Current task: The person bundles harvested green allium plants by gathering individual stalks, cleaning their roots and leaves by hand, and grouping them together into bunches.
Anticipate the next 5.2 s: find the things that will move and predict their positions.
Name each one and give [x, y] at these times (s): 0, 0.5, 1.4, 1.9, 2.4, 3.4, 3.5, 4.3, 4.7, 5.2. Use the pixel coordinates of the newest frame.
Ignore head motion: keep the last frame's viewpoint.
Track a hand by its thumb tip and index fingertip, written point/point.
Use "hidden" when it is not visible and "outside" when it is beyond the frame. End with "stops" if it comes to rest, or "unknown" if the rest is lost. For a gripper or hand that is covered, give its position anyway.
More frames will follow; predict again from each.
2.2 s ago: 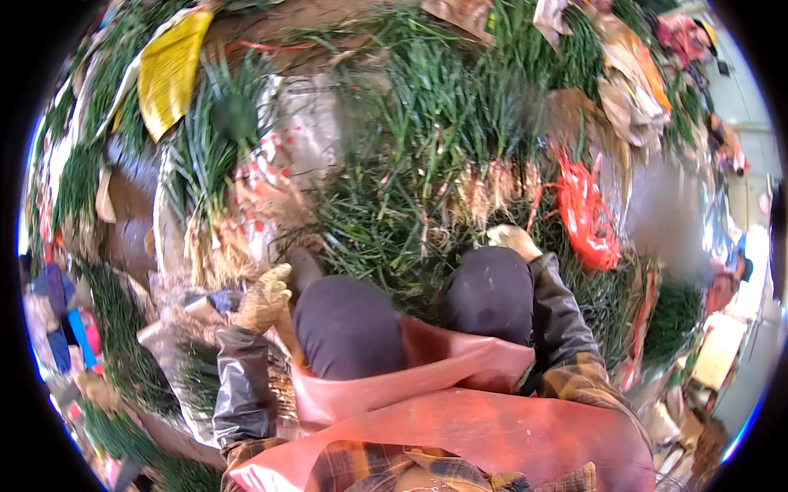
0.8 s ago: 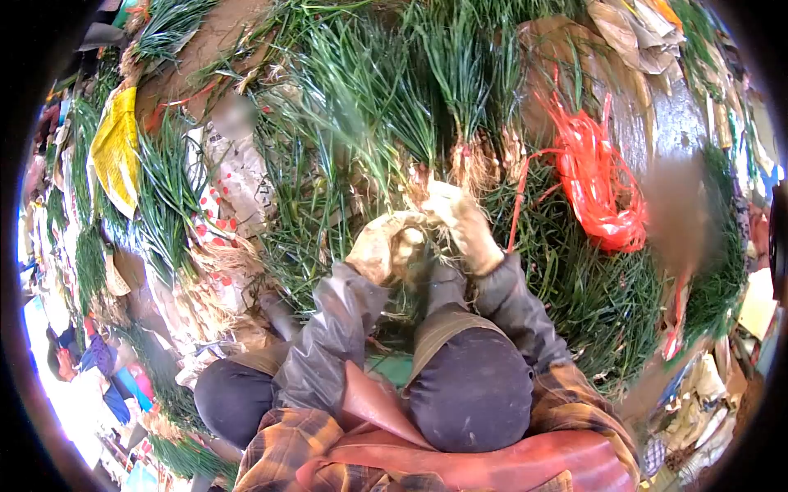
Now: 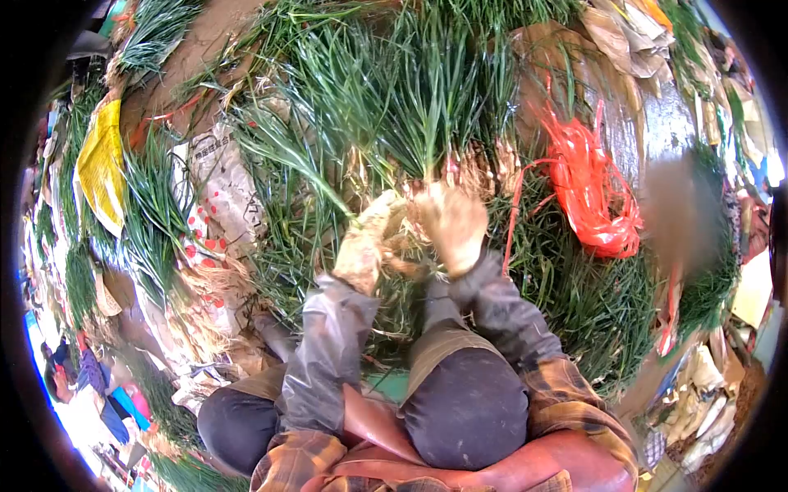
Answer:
bunch of green onions: [330, 194] [356, 194] [313, 203] [365, 177] [371, 183] [338, 194] [339, 191] [321, 191] [360, 191] [356, 185]
left hand: [383, 211]/[394, 202] [389, 222]/[402, 229] [332, 223]/[355, 196] [391, 209]/[404, 206] [388, 220]/[409, 228] [381, 222]/[381, 208] [378, 225]/[379, 209] [360, 210]/[367, 193] [386, 222]/[392, 215] [383, 212]/[379, 201]
right hand: [421, 202]/[435, 200] [396, 211]/[389, 210] [414, 222]/[424, 221] [400, 229]/[398, 219] [426, 178]/[424, 183] [376, 205]/[379, 199] [384, 207]/[382, 204] [423, 170]/[431, 169] [397, 190]/[394, 192] [398, 200]/[390, 190]

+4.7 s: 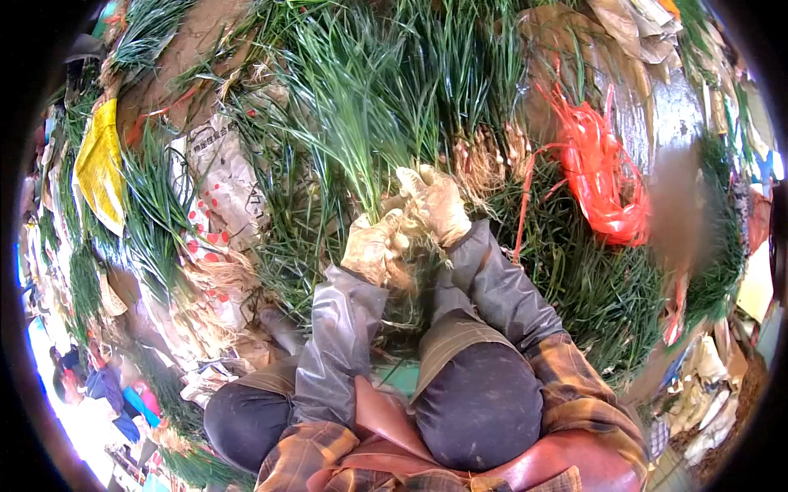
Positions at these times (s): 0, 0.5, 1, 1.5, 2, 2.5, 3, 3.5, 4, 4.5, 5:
bunch of green onions: [366, 178] [361, 172] [372, 183] [341, 187] [349, 185] [366, 180] [321, 184] [352, 179] [293, 194] [350, 185] [337, 191]
left hand: [394, 210]/[400, 203] [390, 200]/[386, 188] [396, 221]/[405, 214] [367, 214]/[386, 212] [380, 223]/[392, 215] [401, 219]/[405, 217] [346, 212]/[361, 216] [383, 208]/[394, 203] [327, 212]/[346, 187] [384, 218]/[394, 218] [370, 227]/[388, 223]
right hand: [405, 176]/[401, 179] [406, 187]/[397, 176] [403, 181]/[405, 181] [397, 190]/[396, 190] [442, 163]/[437, 169] [396, 200]/[385, 185] [448, 174]/[447, 173] [402, 178]/[404, 180] [418, 190]/[437, 193] [401, 177]/[401, 181] [390, 192]/[388, 193]

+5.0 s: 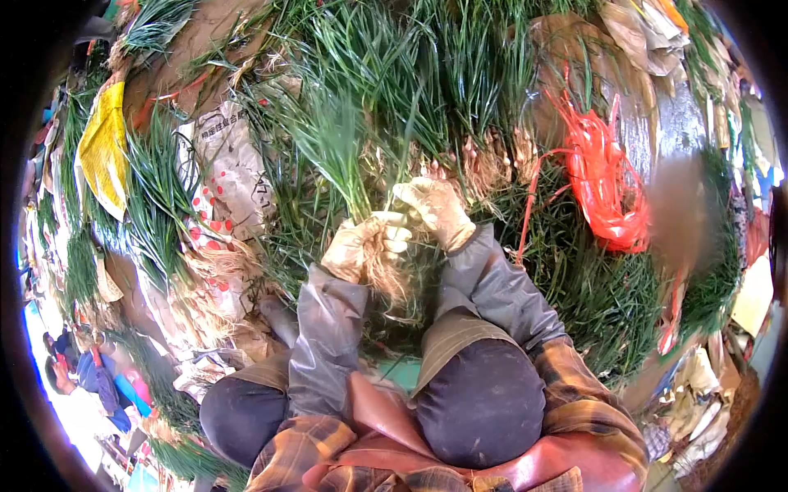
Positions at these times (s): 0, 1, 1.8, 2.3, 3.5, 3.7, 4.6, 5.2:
bunch of green onions: [350, 182] [345, 175] [370, 175] [375, 178] [384, 176] [357, 169] [311, 188] [365, 179]
left hand: [381, 220]/[398, 216] [349, 210]/[387, 188] [393, 209]/[411, 219] [406, 216]/[424, 223] [414, 228]/[425, 232] [395, 204]/[408, 194] [356, 208]/[368, 197] [403, 210]/[417, 213]
right hand: [402, 186]/[399, 188] [437, 176]/[441, 169] [471, 143]/[454, 144] [416, 177]/[416, 179] [404, 172]/[410, 177] [427, 183]/[457, 158] [450, 165]/[448, 168] [420, 192]/[403, 194]

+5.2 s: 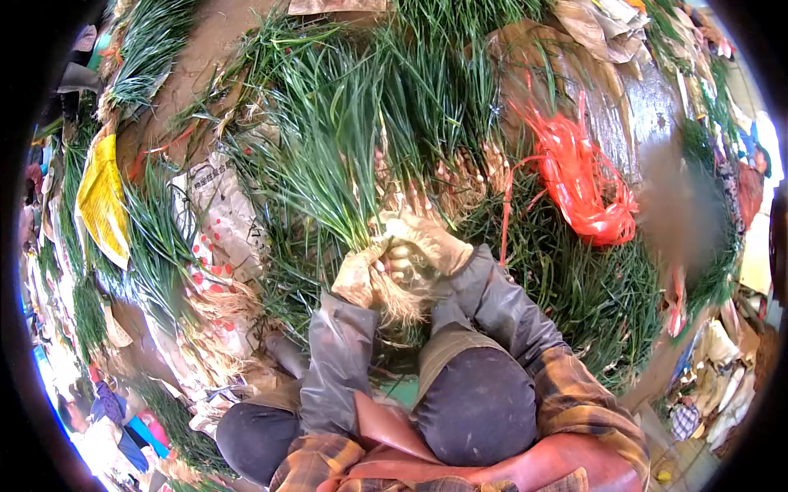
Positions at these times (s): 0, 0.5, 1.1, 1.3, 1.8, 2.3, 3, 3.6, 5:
bunch of green onions: [345, 215] [319, 215] [352, 215] [350, 214] [310, 222] [343, 216] [260, 226] [331, 219] [317, 230]
left hand: [382, 239]/[396, 240] [353, 238]/[363, 225] [388, 247]/[392, 246] [383, 246]/[391, 243] [345, 235]/[352, 219] [367, 243]/[383, 234] [288, 247]/[303, 243] [365, 241]/[370, 234] [348, 254]/[349, 247]
right hand: [395, 221]/[381, 224] [405, 245]/[413, 234] [383, 217]/[385, 217] [411, 202]/[410, 205] [405, 197]/[408, 201] [378, 225]/[374, 222] [380, 293]/[391, 276] [402, 218]/[388, 222] [397, 238]/[387, 228]

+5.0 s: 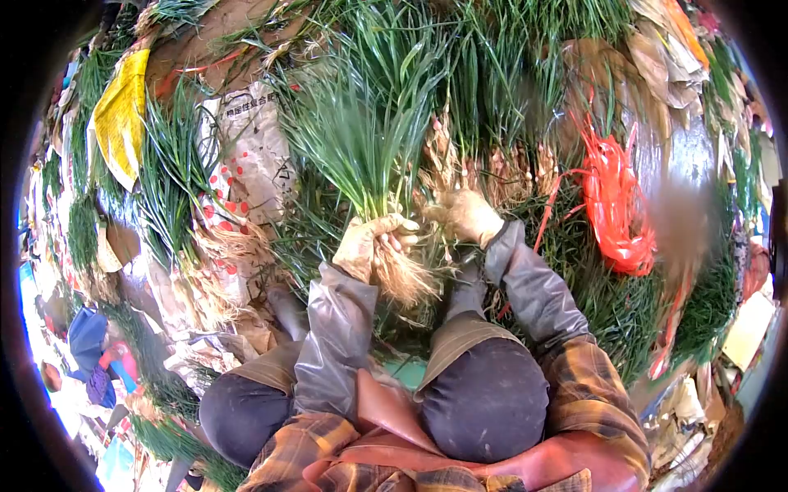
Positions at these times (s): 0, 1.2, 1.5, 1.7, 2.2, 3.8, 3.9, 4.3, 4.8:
bunch of green onions: [367, 184] [374, 177] [369, 176] [330, 173] [356, 173] [357, 174] [357, 176] [341, 176] [311, 174]
left hand: [396, 218]/[398, 211] [407, 210]/[413, 204] [391, 217]/[405, 208] [353, 202]/[367, 179] [389, 203]/[396, 197] [399, 199]/[410, 185] [393, 207]/[405, 198] [368, 209]/[370, 196] [344, 198]/[358, 183]
right hand: [437, 213]/[429, 201] [410, 172]/[416, 166] [443, 158]/[447, 165] [431, 150]/[442, 148] [426, 179]/[414, 178] [423, 212]/[417, 204] [429, 214]/[420, 196] [432, 167]/[431, 163] [430, 164]/[442, 165]

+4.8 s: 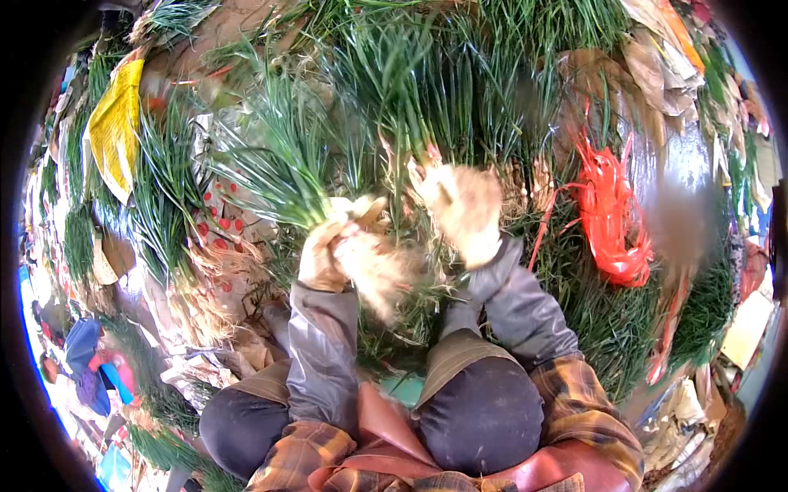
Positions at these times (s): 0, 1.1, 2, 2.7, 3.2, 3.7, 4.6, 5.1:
bunch of green onions: [304, 197] [323, 207] [348, 203] [342, 225] [310, 212] [334, 211] [325, 209] [346, 202]
left hand: [338, 222]/[352, 205] [351, 241]/[357, 234] [384, 232]/[391, 234] [365, 266]/[379, 256] [338, 234]/[353, 211] [349, 236]/[366, 228] [348, 232]/[360, 222] [363, 235]/[376, 223]
right hand: [424, 187]/[436, 187] [422, 226]/[427, 211] [390, 212]/[387, 210] [437, 172]/[433, 175] [413, 163]/[417, 168] [382, 222]/[370, 220] [439, 166]/[445, 175] [400, 195]/[391, 191]

